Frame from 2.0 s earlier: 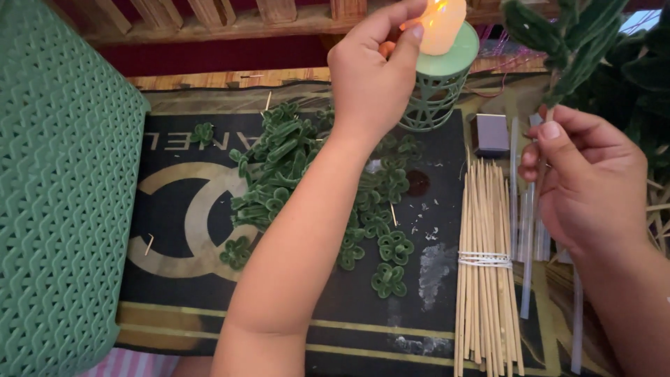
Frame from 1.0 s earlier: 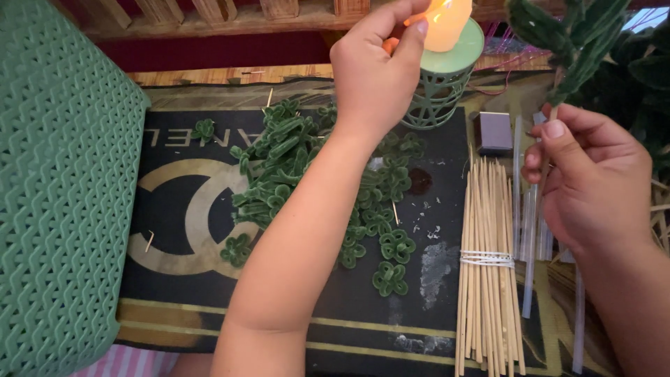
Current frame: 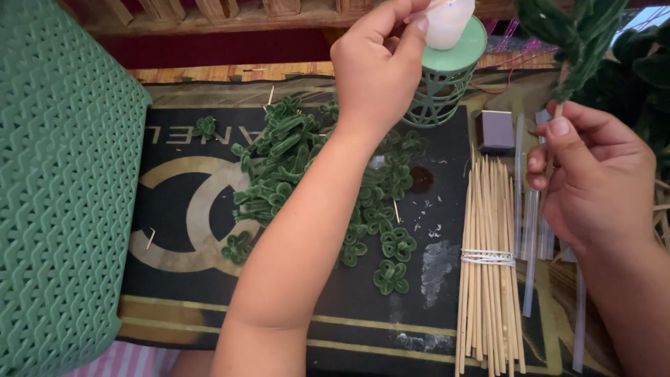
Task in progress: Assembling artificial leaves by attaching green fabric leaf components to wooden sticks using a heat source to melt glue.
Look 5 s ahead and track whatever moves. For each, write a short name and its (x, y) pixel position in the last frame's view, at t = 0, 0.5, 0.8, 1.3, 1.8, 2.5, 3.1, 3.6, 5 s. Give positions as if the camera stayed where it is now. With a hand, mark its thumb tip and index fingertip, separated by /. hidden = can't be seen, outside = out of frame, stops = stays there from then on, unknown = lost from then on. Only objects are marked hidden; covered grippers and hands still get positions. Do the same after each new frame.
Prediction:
short translucent glue stick: (421, 14) (590, 98) (588, 93) (590, 95) (579, 103) (536, 112) (261, 117) (323, 204) (356, 96)
wooden stem with green fabric leaves: (571, 63) (588, 64) (591, 64) (605, 68) (600, 75) (602, 85) (616, 84) (585, 85) (480, 110)
left hand: (418, 25)/(424, 2) (563, 114)/(578, 101) (553, 121)/(581, 103) (542, 120)/(564, 101) (553, 110)/(534, 117) (516, 100)/(488, 118) (273, 148)/(279, 138) (320, 229)/(312, 222) (440, 149)/(382, 122)
right hand: (560, 123)/(559, 109) (571, 125)/(571, 113) (571, 128)/(572, 114) (581, 124)/(583, 109) (583, 125)/(582, 112) (599, 139)/(611, 130) (604, 133)/(620, 117) (571, 143)/(582, 122) (499, 178)/(497, 159)

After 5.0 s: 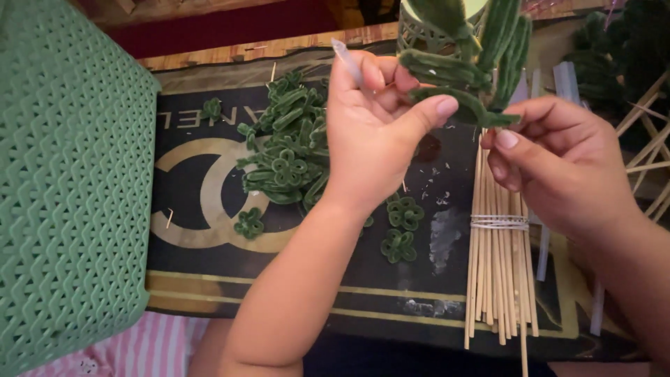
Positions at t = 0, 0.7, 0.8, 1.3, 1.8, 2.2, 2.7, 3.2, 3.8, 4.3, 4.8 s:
short translucent glue stick: (348, 62) (364, 81) (366, 83) (359, 85) (369, 90) stops
wooden stem with green fabric leaves: (487, 68) (487, 77) (493, 81) (495, 82) (495, 77) (491, 82) (496, 80) (486, 75) (484, 75) (483, 85) (478, 82)
green fabric leaf: (461, 105) (459, 112) (461, 114) (473, 129) (470, 121) (471, 124) (468, 124) (463, 119) (462, 120) (463, 126) (464, 125)
left hand: (440, 112)/(377, 87) (451, 119)/(391, 105) (454, 122)/(393, 107) (449, 136)/(386, 113) (451, 133)/(395, 113) (450, 132)/(394, 114) (448, 132)/(393, 113) (443, 130)/(390, 115) stops
right hand: (508, 142)/(506, 121) (516, 130)/(521, 135) (518, 132)/(524, 136) (523, 134)/(534, 143) (526, 122)/(547, 108) (518, 128)/(517, 119) (523, 131)/(527, 117) (510, 128)/(530, 114) (517, 124)/(519, 108) (506, 135)/(521, 130) (508, 127)/(520, 127)

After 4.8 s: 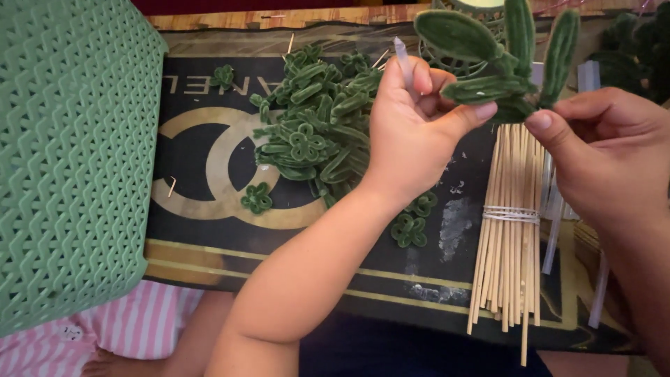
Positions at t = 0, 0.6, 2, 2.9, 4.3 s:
short translucent glue stick: (403, 62) (382, 61) (301, 52) (98, 48) (310, 25)
wooden stem with green fabric leaves: (515, 69) (573, 22) hidden hidden hidden
green fabric leaf: (507, 110) (525, 59) hidden hidden hidden
left hand: (479, 112)/(424, 92) (456, 97)/(417, 85) (373, 49)/(340, 50) (168, 26)/(150, 39) (344, 62)/(313, 72)
right hand: (541, 119)/(554, 120) (568, 120)/(586, 74) outside (489, 188)/(484, 179) (508, 168)/(494, 161)

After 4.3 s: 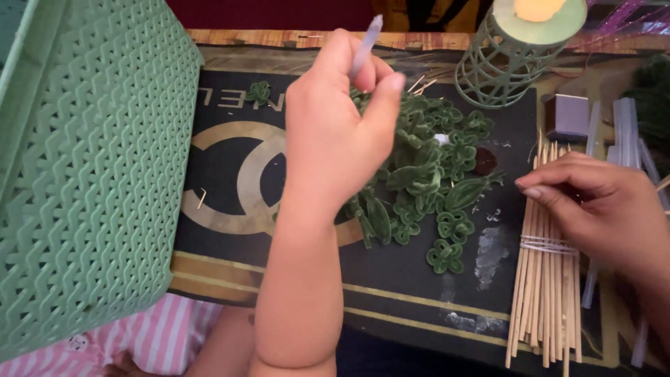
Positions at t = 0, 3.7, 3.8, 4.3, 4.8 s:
short translucent glue stick: (366, 45) hidden hidden hidden outside
right hand: (536, 192)/(522, 184) (559, 179)/(563, 158) (577, 160)/(588, 140) (565, 166)/(580, 135) (559, 170)/(572, 136)

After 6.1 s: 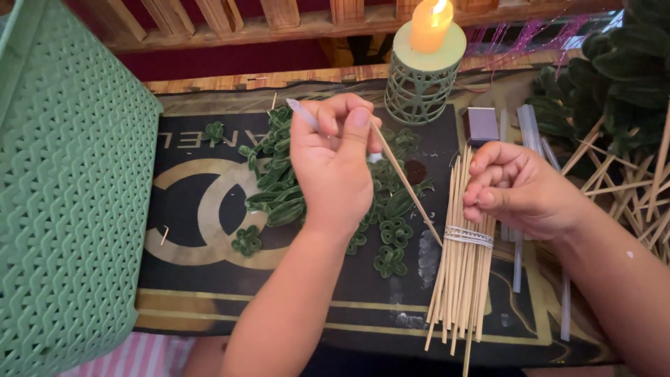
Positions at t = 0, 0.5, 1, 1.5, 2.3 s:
short translucent glue stick: (304, 114) (365, 128) outside outside hidden
single wooden skewer: (406, 183) (434, 169) (495, 105) (488, 102) (422, 213)
left hand: (361, 115)/(332, 129) (425, 141)/(391, 141) (386, 32)/(395, 10) (399, 14)/(390, 6) outside
right hand: (487, 198)/(476, 170) (447, 217)/(423, 194) (474, 150)/(458, 133) (467, 156)/(451, 142) (445, 135)/(494, 76)

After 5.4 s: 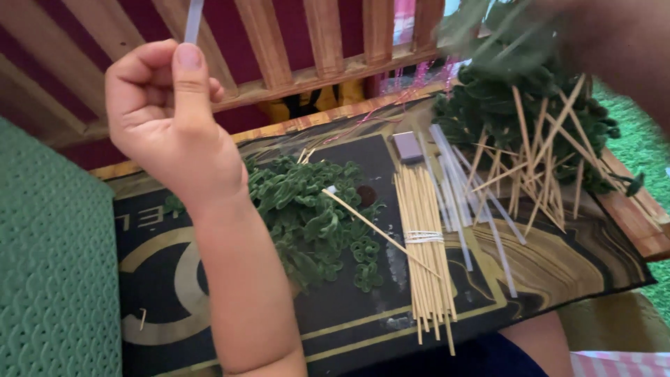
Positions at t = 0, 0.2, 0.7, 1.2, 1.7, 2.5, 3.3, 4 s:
short translucent glue stick: (195, 20) (178, 31) (194, 40) (333, 83) (326, 89) (336, 89) stops
lit candle on green lattice holder: (497, 31) (374, 85) (354, 129) stops
left hand: (184, 53)/(169, 56) (173, 59)/(156, 60) (193, 56)/(177, 55) (316, 91)/(324, 76) (321, 94)/(322, 77) stops
right hand: (512, 26)/outside (378, 132)/(393, 79) (370, 163)/(370, 106) (377, 187)/(384, 105) (385, 180)/(406, 110) (404, 154)/(399, 150) (415, 153)/(414, 166) (409, 157)/(415, 172)

